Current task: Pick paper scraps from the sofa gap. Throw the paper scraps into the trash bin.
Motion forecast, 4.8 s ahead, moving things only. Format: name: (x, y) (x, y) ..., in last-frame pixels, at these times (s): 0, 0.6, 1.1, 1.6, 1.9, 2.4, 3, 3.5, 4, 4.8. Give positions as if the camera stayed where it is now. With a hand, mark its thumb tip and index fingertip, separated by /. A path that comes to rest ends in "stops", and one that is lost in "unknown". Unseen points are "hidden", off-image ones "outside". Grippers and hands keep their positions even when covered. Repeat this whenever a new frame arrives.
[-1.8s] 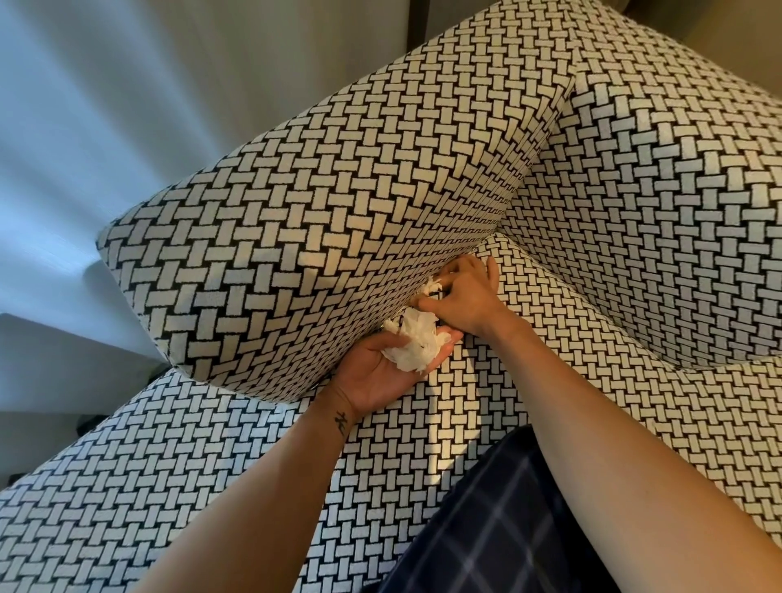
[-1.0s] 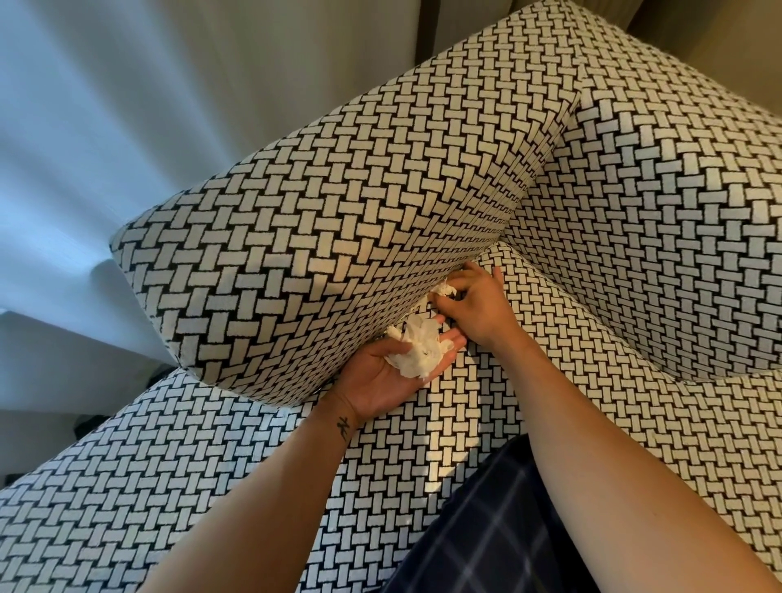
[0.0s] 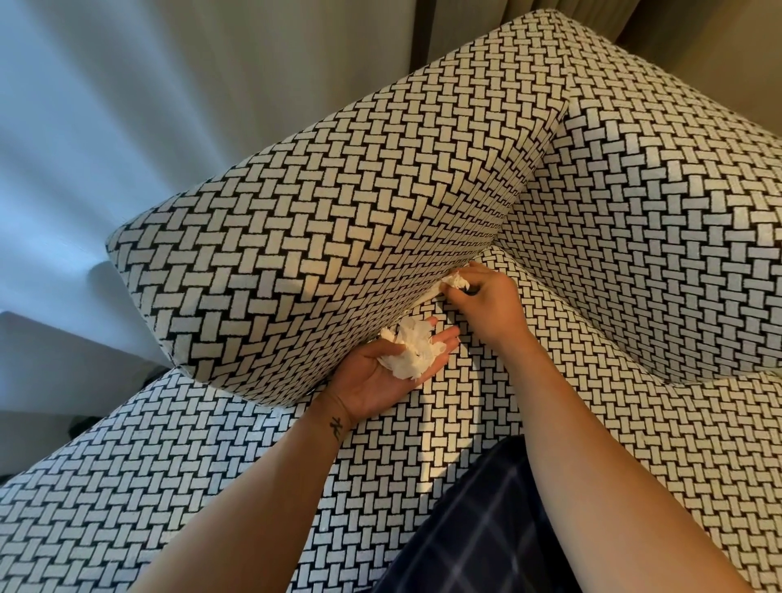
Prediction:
crumpled white tissue wad: (412, 348) (411, 348) (411, 347) (410, 350) (425, 357) (579, 374) outside outside outside hidden
twisted white tissue strip: (452, 282) (455, 285) (466, 283) (443, 325) (450, 328) (618, 346) hidden hidden hidden hidden
left hand: (419, 358)/(438, 337) (410, 362)/(435, 340) (409, 363)/(430, 342) (415, 361)/(428, 342) (436, 363)/(448, 331) (603, 365)/(605, 354) outside outside outside outside
right hand: (445, 285)/(441, 283) (453, 290)/(452, 280) (477, 283)/(475, 276) (448, 335)/(443, 343) (444, 358)/(450, 358) (602, 381)/(608, 366) outside outside outside outside

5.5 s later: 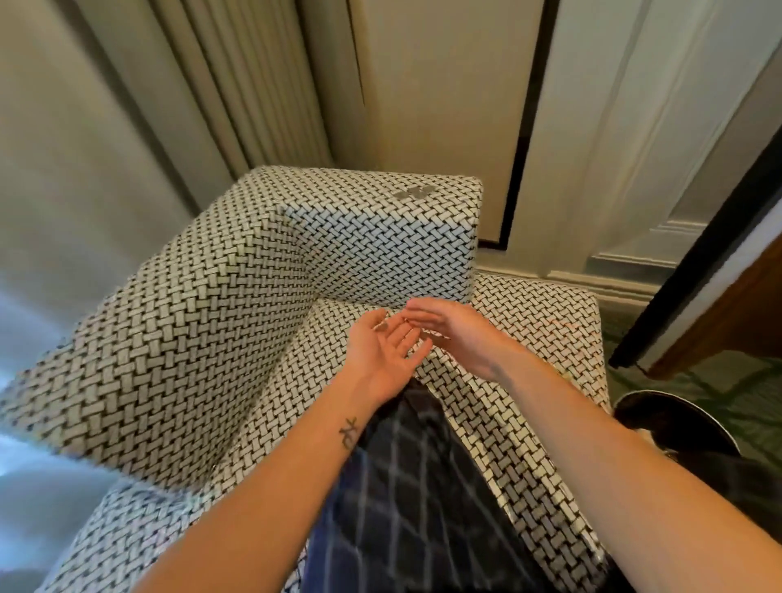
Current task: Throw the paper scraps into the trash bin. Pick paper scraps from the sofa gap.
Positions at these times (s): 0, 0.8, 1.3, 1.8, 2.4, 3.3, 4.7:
small white paper scrap: hidden hidden hidden hidden hidden (262, 386) (272, 403)
left hand: (387, 315)/(410, 318) (272, 381)/(297, 376) (253, 393)/(306, 398) (249, 395)/(307, 397) (250, 396)/(307, 395) (249, 395)/(308, 397) (266, 405)/(292, 397)
right hand: (414, 306)/(403, 312) (283, 342)/(279, 344) (270, 373)/(273, 359) (251, 386)/(271, 367) (245, 404)/(271, 371) (246, 401)/(266, 388) (272, 417)/(257, 407)

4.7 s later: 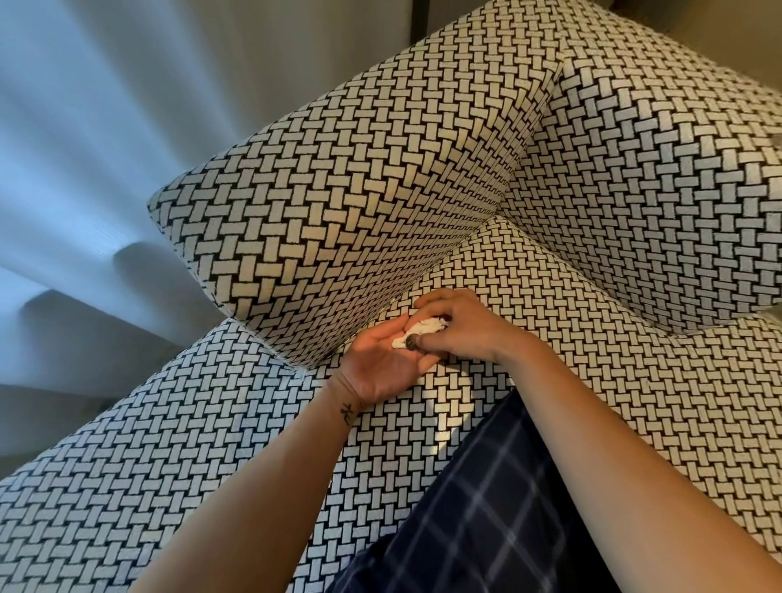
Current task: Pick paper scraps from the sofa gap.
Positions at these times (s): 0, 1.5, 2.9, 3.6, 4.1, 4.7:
small white paper scrap: (423, 329) (404, 349) (404, 351) (396, 354) (400, 352) (402, 349)
silver coin: (413, 342) (399, 359) stops
left hand: (411, 324)/(439, 328) (386, 322)/(427, 348) (385, 322)/(427, 348) (385, 322)/(430, 343) (387, 323)/(427, 344) (387, 328)/(423, 345)
right hand: (416, 344)/(404, 324) (372, 308)/(403, 284) (376, 308)/(388, 300) (382, 302)/(393, 301) (373, 304)/(392, 319) (396, 312)/(387, 310)

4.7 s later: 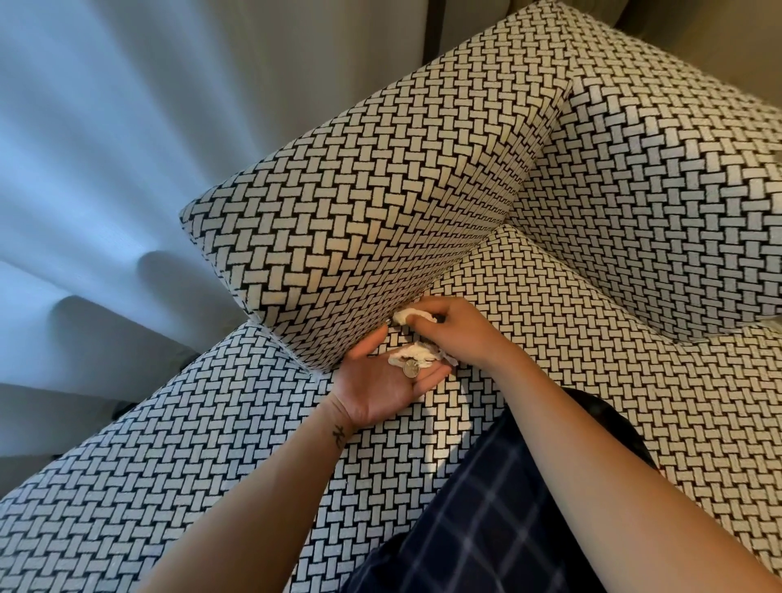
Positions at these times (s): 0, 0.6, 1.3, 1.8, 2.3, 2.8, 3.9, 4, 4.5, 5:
small white paper scrap: (414, 355) (401, 363) (538, 290) (736, 227) outside (778, 195) outside outside outside outside
silver coin: (411, 368) (412, 369) hidden hidden outside outside outside stops
small white paper scrap: (413, 315) (423, 350) hidden hidden hidden hidden hidden hidden hidden hidden
left hand: (400, 333)/(434, 350) (415, 347)/(435, 347) (539, 273)/(573, 286) (755, 234)/outside outside outside/(777, 182) outside outside outside outside
right hand: (409, 319)/(400, 316) (419, 367)/(405, 331) (556, 322)/(546, 298) (738, 259)/(719, 255) outside outside outside outside outside outside

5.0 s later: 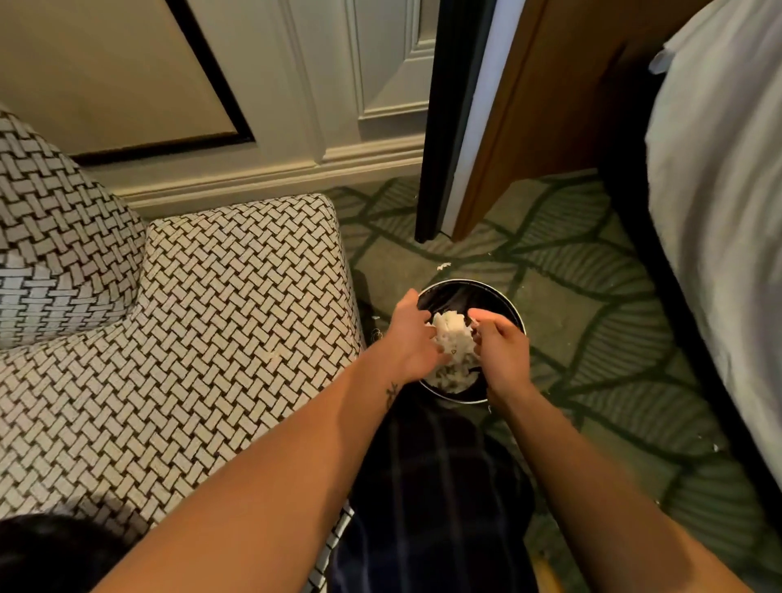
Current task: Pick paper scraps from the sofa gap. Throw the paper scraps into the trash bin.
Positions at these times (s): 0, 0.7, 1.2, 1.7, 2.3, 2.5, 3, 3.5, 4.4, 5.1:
left hand: (423, 292)/(445, 314) (376, 292)/(409, 311) (215, 319)/(302, 319) outside outside outside outside outside outside outside
right hand: (482, 325)/(467, 313) (464, 328)/(441, 314) (302, 328)/(286, 306) outside outside outside outside outside outside outside

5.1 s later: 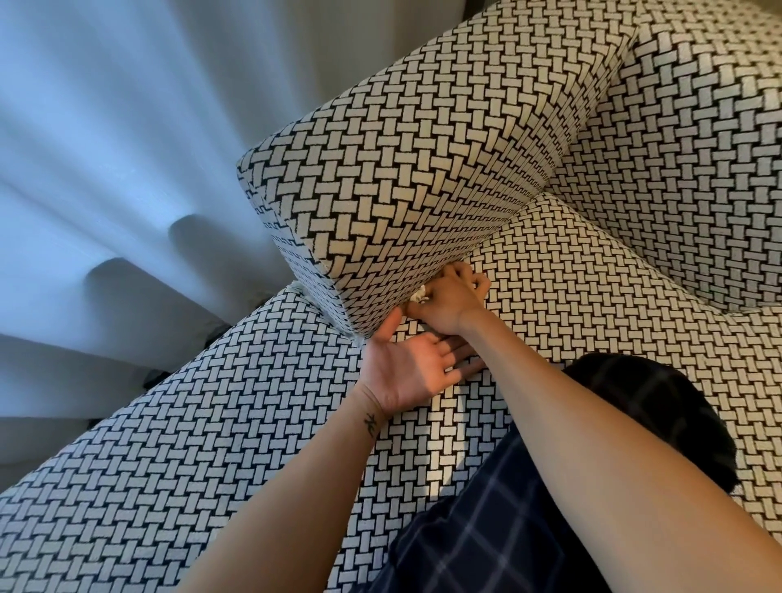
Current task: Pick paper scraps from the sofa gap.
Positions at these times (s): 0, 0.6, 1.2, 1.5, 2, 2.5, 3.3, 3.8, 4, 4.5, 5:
ragged white tissue scrap: (419, 295) (434, 288) (439, 319) (437, 323) (432, 338) (380, 355) (392, 379) (393, 380) (402, 374) stops
left hand: (413, 310)/(466, 335) (414, 309)/(465, 334) (419, 313)/(463, 326) (436, 330)/(463, 326) (430, 326)/(460, 328) (377, 335)/(393, 360) (397, 340)/(403, 363) (411, 361)/(415, 353) (405, 342)/(430, 348) (402, 335)/(445, 359) (406, 350)/(442, 359)
right hand: (399, 305)/(418, 314) (421, 293)/(419, 295) (431, 318)/(435, 328) (431, 336)/(429, 311) (431, 342)/(424, 315) (433, 308)/(424, 294) (384, 320)/(409, 312) (384, 330)/(400, 308) (386, 328)/(397, 308) (385, 324)/(396, 310) (384, 327)/(394, 314)

